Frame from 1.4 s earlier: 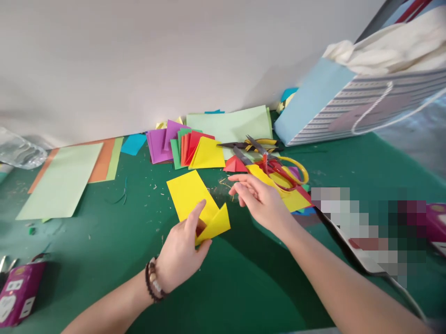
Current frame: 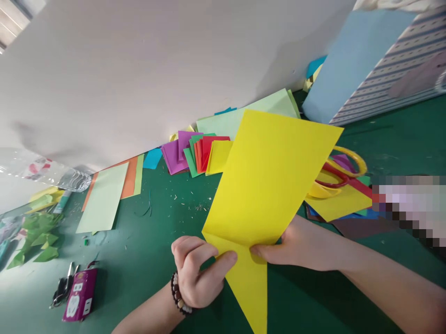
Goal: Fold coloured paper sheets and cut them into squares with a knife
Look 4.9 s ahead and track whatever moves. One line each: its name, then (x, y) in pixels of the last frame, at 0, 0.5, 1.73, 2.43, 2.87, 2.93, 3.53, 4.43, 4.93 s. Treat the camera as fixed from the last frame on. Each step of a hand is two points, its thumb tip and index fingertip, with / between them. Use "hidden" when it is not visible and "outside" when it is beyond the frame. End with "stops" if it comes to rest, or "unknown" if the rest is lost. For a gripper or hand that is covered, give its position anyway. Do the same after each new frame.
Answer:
folded yellow paper sheet: (256, 204) (262, 196) (202, 232) (243, 290) (209, 265) (205, 265) (171, 261) (177, 271) (164, 285)
yellow utility knife: (315, 190) (315, 190) (315, 190) (315, 190) (285, 169) (283, 169) (316, 143) (245, 190) (250, 185)
left hand: (224, 249)/(234, 254) (204, 244)/(213, 241) (231, 250)/(226, 233) (187, 240)/(198, 225) (206, 228)/(209, 224) (192, 221)/(193, 217) (147, 223)/(152, 216) (160, 247)/(177, 223) (152, 259)/(179, 235)
right hand: (254, 249)/(230, 236) (251, 240)/(242, 233) (239, 234)/(223, 202) (253, 251)/(244, 240) (277, 172)/(278, 166) (280, 173)/(286, 164) (320, 173)/(306, 140) (234, 201)/(213, 180) (235, 194)/(222, 178)

